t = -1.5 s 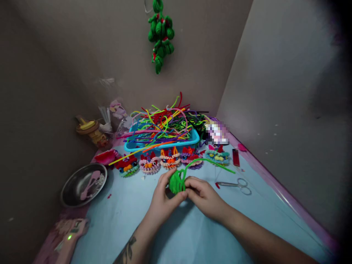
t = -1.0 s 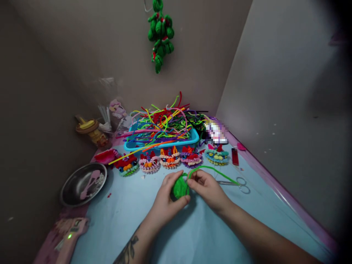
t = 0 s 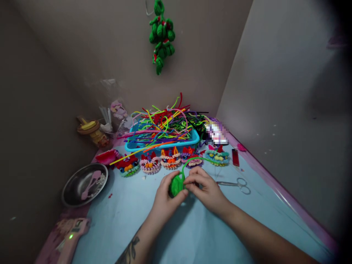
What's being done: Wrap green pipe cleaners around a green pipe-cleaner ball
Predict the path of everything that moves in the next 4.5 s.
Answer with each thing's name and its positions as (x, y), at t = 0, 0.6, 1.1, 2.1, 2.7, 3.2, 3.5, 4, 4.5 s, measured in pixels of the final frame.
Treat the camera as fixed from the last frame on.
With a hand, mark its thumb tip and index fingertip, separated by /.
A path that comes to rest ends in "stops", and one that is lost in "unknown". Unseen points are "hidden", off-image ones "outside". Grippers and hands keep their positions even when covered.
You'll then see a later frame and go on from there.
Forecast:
green pipe-cleaner ball: (177, 186) (173, 183) (176, 184) (184, 191) (184, 190) (185, 187) (183, 188) (179, 184) (185, 186)
left hand: (185, 191)/(179, 173) (181, 187)/(175, 171) (181, 191)/(178, 172) (188, 199)/(186, 177) (189, 199)/(186, 177) (187, 197)/(187, 177) (188, 197)/(184, 176) (185, 190)/(177, 172) (188, 197)/(184, 175)
right hand: (188, 183)/(184, 185) (195, 172)/(198, 180) (204, 165)/(200, 162) (189, 179)/(190, 180) (191, 183)/(187, 175) (191, 178)/(190, 174) (190, 182)/(185, 179) (188, 178)/(189, 173) (189, 176)/(195, 184)

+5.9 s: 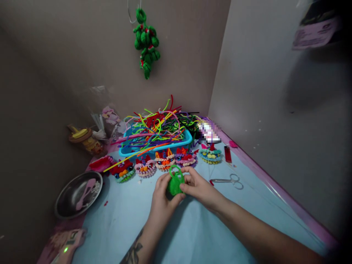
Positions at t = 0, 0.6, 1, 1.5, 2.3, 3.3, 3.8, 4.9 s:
green pipe-cleaner ball: (176, 184) (177, 187) (177, 187) (172, 186) (173, 186) (179, 191) (176, 189) (176, 190)
left hand: (182, 193)/(174, 174) (180, 196)/(174, 173) (179, 196)/(174, 175) (178, 192)/(171, 177) (175, 195)/(172, 173) (184, 200)/(179, 177) (183, 196)/(178, 177) (183, 196)/(177, 175)
right hand: (178, 186)/(180, 174) (186, 195)/(174, 170) (187, 195)/(176, 171) (185, 188)/(181, 191) (187, 184)/(183, 183) (179, 181)/(184, 177) (179, 179)/(179, 181) (179, 184)/(179, 182)

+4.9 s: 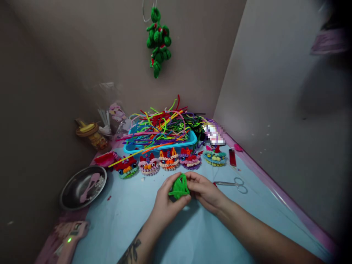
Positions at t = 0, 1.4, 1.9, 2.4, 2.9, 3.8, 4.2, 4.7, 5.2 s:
green pipe-cleaner ball: (180, 188) (174, 180) (178, 181) (177, 181) (177, 182) (175, 180) (172, 178) (175, 182) (177, 183)
right hand: (184, 183)/(183, 181) (182, 189)/(182, 179) (188, 181)/(185, 180) (187, 183)/(184, 185) (186, 185)/(182, 186) (187, 188)/(177, 182) (186, 190)/(176, 180) (188, 187)/(177, 182) (187, 184)/(181, 182)

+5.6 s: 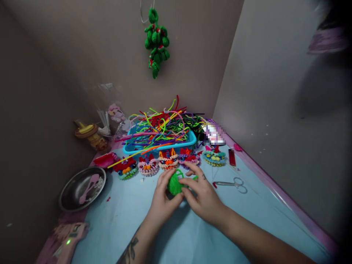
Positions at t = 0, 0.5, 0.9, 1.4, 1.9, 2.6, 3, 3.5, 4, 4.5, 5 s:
green pipe-cleaner ball: (175, 184) (174, 182) (173, 183) (175, 183) (180, 188) (178, 184) (180, 183) (178, 182) (182, 182) (183, 175) (186, 178)
left hand: (182, 192)/(177, 170) (182, 191)/(175, 171) (179, 191)/(174, 172) (182, 189)/(175, 171) (188, 200)/(179, 174) (184, 194)/(177, 172) (185, 193)/(176, 175) (184, 193)/(175, 173) (183, 193)/(177, 173) (177, 188)/(178, 176) (178, 191)/(182, 177)
right hand: (187, 189)/(179, 184) (187, 185)/(180, 179) (205, 180)/(204, 179) (189, 183)/(185, 177) (187, 183)/(186, 186) (183, 180)/(189, 187) (184, 180)/(186, 186) (184, 179)/(188, 185) (186, 182)/(190, 189) (185, 185)/(184, 191) (184, 188)/(185, 195)

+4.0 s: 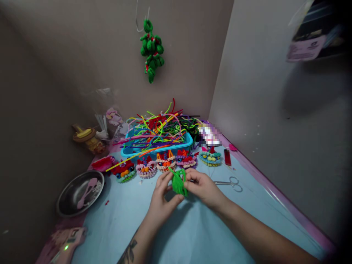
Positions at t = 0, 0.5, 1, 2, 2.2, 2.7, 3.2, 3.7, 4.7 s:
green pipe-cleaner ball: (179, 183) (180, 175) (183, 179) (177, 187) (176, 186) (176, 185) (178, 186) (185, 171) (174, 183)
left hand: (181, 194)/(174, 174) (175, 189)/(175, 177) (175, 191)/(179, 177) (184, 201)/(173, 171) (182, 198)/(172, 172) (179, 195)/(170, 173) (181, 196)/(180, 176) (179, 187)/(167, 170) (179, 189)/(172, 172)
right hand: (183, 183)/(187, 189) (182, 186)/(181, 191) (181, 188)/(182, 195) (182, 188)/(185, 190) (180, 187)/(180, 190) (180, 182)/(182, 187) (181, 181)/(182, 184) (189, 164)/(188, 163) (178, 189)/(179, 192)

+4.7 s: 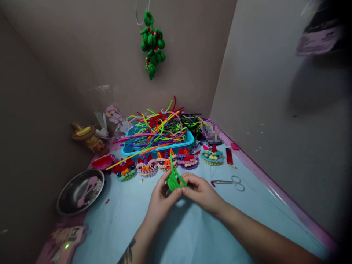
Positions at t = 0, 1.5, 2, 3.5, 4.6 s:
green pipe-cleaner ball: (175, 182) (178, 186) (180, 186) (181, 187) (182, 194)
left hand: (181, 189)/(173, 171) (183, 192)/(177, 173) (182, 188)/(175, 170) (186, 189)/(179, 177) (186, 197)/(177, 179)
right hand: (179, 189)/(181, 191) (182, 184)/(186, 185) (182, 179)/(187, 181) (183, 173)/(186, 176) (194, 168)/(188, 166)

